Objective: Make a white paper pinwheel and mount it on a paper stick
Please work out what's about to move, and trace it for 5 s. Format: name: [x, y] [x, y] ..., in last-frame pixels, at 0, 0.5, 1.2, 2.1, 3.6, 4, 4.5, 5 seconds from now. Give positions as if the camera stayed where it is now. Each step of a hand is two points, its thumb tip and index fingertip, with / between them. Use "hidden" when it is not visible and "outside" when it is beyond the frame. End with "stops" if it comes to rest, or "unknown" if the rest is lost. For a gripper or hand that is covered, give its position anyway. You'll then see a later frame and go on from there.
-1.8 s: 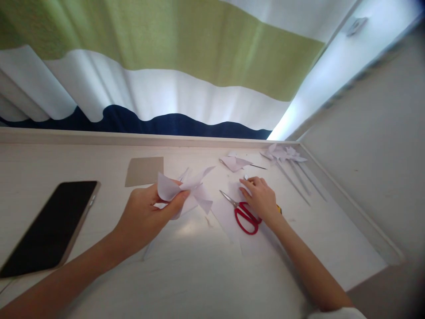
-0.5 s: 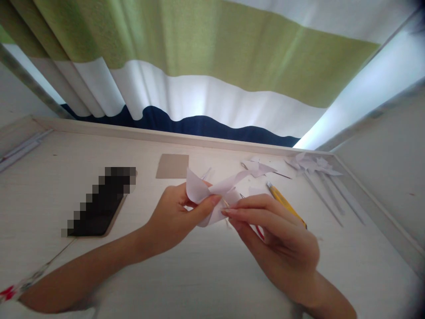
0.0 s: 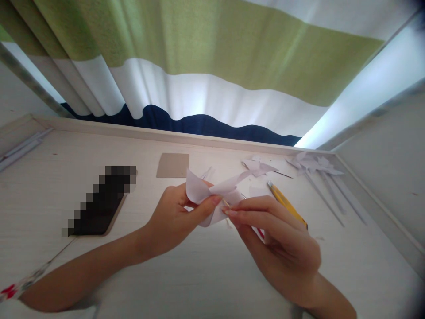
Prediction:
short wooden toothpick: [225, 203] [225, 206] [223, 202] hidden [230, 209] [229, 210] [229, 211] hidden
right hand: [242, 227]/[231, 218] [238, 226]/[230, 214] [237, 228]/[224, 212] [233, 221]/[225, 215] [233, 229]/[236, 236] [234, 229]/[235, 237] [235, 232]/[232, 228] [234, 220]/[230, 230]

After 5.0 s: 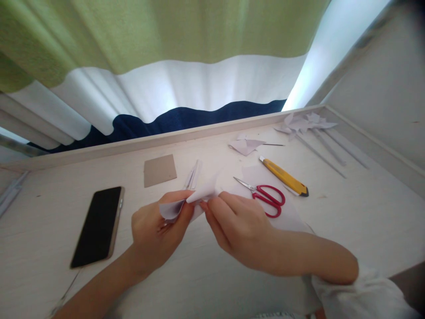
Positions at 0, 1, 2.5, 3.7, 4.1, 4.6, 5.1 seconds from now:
white paper pinwheel: [194, 198] [223, 268] [187, 255] [192, 202] [192, 202] [195, 200] [196, 200]
left hand: [191, 200]/[193, 196] [192, 301]/[199, 276] [182, 277]/[198, 246] [195, 207]/[198, 209] [194, 205]/[200, 207] [196, 204]/[198, 209] [196, 204]/[199, 211]

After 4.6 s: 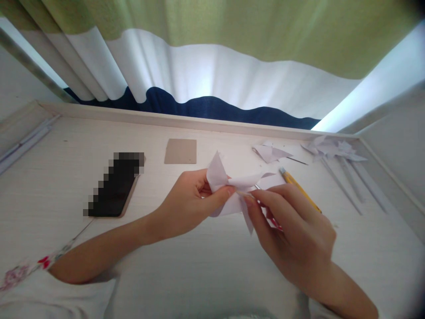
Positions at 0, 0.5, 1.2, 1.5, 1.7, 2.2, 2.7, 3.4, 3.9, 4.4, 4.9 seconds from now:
white paper pinwheel: [234, 187] [235, 187] [235, 189] [235, 188] [234, 188] [223, 170] [221, 166] [222, 167] stops
short wooden toothpick: [241, 194] [242, 194] [233, 206] [234, 209] [234, 209] [265, 199] [250, 197] [249, 197] hidden hidden hidden
left hand: [235, 191]/[236, 196] [235, 191]/[236, 198] [239, 196]/[242, 201] [239, 197]/[246, 200] [240, 198]/[247, 199] [226, 176]/[226, 179] [223, 171]/[221, 175] [223, 173]/[223, 175] [224, 175]/[223, 177] stops
right hand: [250, 204]/[250, 201] [254, 208]/[251, 206] [243, 220]/[239, 212] [244, 222]/[241, 216] [246, 224]/[242, 218] [272, 208]/[267, 204] [255, 197]/[252, 197] stops

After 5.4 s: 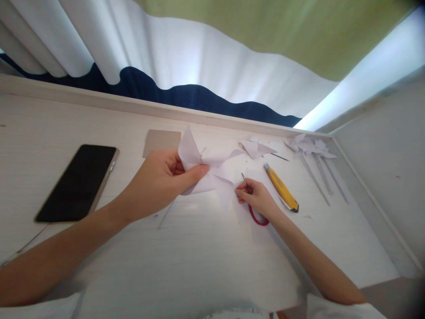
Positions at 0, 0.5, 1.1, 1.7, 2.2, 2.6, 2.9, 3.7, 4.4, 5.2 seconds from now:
white paper pinwheel: [207, 165] [206, 166] [206, 165] [281, 176] [280, 189] [279, 188] [280, 188] [280, 189] [279, 187] [233, 154]
left hand: [208, 172]/[210, 174] [208, 173]/[208, 176] [208, 172]/[207, 175] [283, 175]/[271, 179] [281, 192]/[273, 193] [280, 191]/[271, 193] [280, 191]/[271, 193] [279, 192]/[271, 192] [280, 190]/[270, 192] [236, 158]/[238, 155]
right hand: [237, 192]/[239, 192] [236, 191]/[236, 191] [237, 194]/[236, 194] [247, 208]/[240, 200] [248, 210]/[238, 204] [250, 210]/[243, 208] [244, 208]/[239, 208] [247, 208]/[241, 207] [247, 214]/[243, 212] [261, 196]/[271, 177]

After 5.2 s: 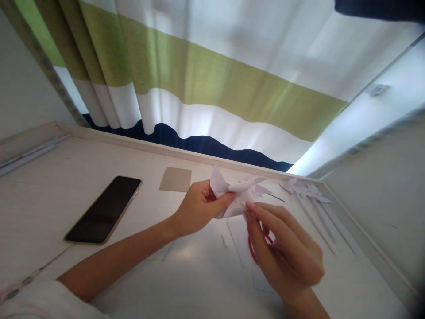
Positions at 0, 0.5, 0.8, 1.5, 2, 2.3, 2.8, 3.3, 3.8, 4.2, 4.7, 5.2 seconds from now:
left hand: [235, 195]/[237, 193] [233, 197]/[238, 196] [232, 198]/[237, 197] [228, 199]/[233, 197] [227, 200]/[235, 198] [229, 201]/[232, 201] [228, 199]/[233, 198] [228, 198]/[231, 198] [227, 197]/[231, 196] [227, 195]/[231, 194] stops
right hand: [252, 222]/[252, 207] [248, 223]/[246, 206] [248, 222]/[245, 206] [242, 214]/[241, 204] [240, 211]/[241, 208] [238, 207]/[239, 210] [236, 205]/[235, 205] [237, 206]/[234, 207] [239, 213]/[233, 202] [240, 212]/[236, 202] [239, 210]/[236, 206] [237, 207]/[237, 214]

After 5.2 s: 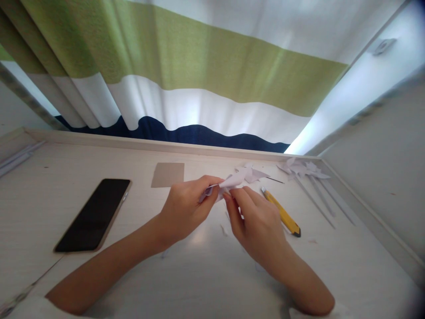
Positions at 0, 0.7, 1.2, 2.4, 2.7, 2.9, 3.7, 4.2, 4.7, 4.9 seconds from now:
white paper pinwheel: [224, 184] [221, 182] [221, 181] [214, 176] [215, 171] [213, 169] [212, 166] stops
left hand: [217, 188]/[223, 184] [214, 186]/[218, 183] [212, 185]/[218, 182] [210, 179]/[213, 175] [206, 175]/[210, 172] [205, 174]/[209, 172] [204, 171]/[206, 170] stops
right hand: [228, 198]/[230, 206] [227, 196]/[221, 200] [227, 191]/[225, 198] [220, 185]/[214, 188] [218, 183]/[213, 189] [217, 179]/[212, 184] [215, 181]/[207, 181] [213, 175]/[209, 178] [212, 175]/[207, 177] [212, 170]/[207, 181]

